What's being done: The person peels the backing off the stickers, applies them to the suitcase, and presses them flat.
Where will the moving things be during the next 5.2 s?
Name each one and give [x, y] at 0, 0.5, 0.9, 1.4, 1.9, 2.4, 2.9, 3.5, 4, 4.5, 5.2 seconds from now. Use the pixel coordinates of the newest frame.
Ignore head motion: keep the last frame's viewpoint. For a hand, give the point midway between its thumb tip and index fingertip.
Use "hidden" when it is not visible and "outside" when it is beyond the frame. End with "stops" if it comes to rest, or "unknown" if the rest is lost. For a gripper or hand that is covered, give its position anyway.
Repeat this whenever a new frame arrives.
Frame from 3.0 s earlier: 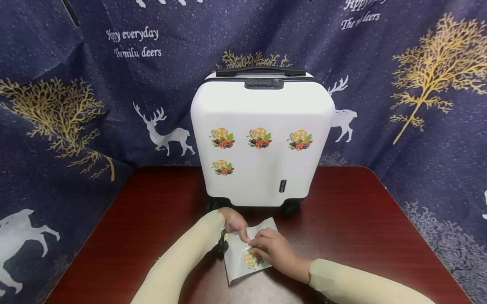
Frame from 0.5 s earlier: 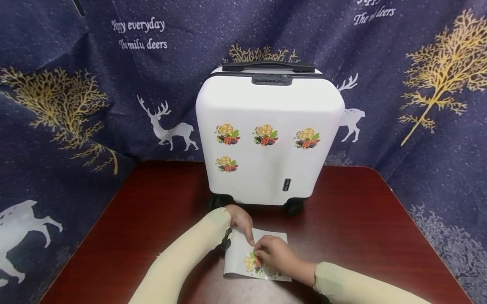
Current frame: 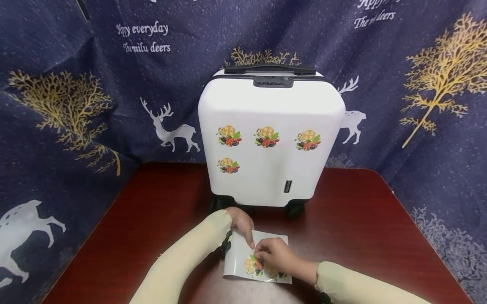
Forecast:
fruit sticker: [254, 266] [255, 265] [255, 266] [255, 266] [256, 266] [256, 267] [258, 267] [259, 269] [256, 266] [259, 244] [263, 198]
right hand: [254, 259] [255, 259] [256, 258] [256, 259] [257, 261] [258, 261] [258, 260] [259, 261] [259, 257] [266, 238] [270, 200]

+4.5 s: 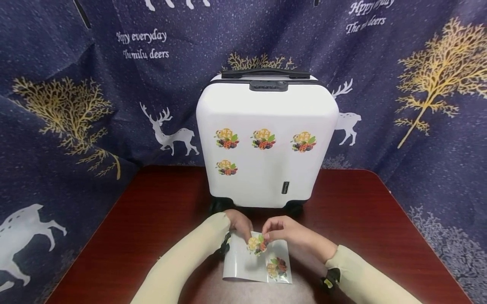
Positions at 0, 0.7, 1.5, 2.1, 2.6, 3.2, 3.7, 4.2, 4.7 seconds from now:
fruit sticker: [257, 245] [261, 199] [260, 178] [259, 171] stops
right hand: [264, 238] [268, 200] [268, 182] [266, 176] [265, 173] stops

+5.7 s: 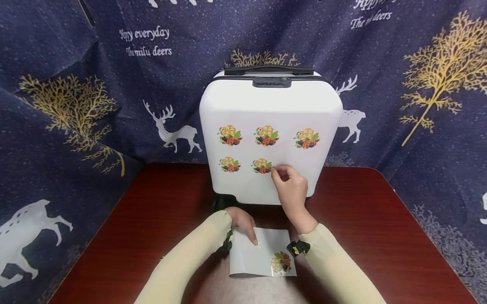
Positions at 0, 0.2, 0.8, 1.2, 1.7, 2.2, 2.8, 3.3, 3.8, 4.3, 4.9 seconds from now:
left hand: [255, 242] [255, 242] [255, 243] [255, 243] [255, 244] [255, 243] [255, 244] [263, 242] [270, 245] [267, 245] [266, 247]
right hand: [273, 168] [273, 170] [272, 199] [276, 213] [275, 233] [278, 251] [276, 258] [276, 258] [278, 258] [274, 254] [270, 252]

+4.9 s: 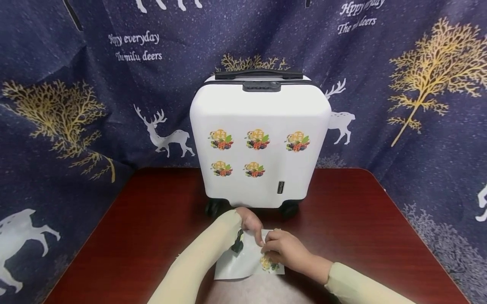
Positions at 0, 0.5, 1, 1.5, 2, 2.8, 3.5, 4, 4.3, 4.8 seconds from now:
right hand: [264, 255] [266, 254] [266, 256] [267, 258] [269, 260] [273, 261] [275, 260] stops

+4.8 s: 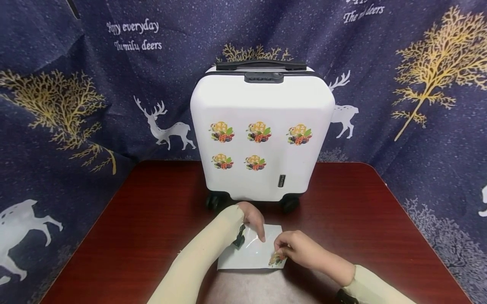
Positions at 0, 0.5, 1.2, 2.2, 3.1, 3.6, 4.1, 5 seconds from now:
fruit sticker: [278, 258] [280, 258] [281, 259] [281, 232] [277, 207] [281, 194] [286, 183] [290, 170]
right hand: [277, 254] [280, 255] [282, 255] [286, 231] [284, 206] [288, 194] [293, 182] [299, 170]

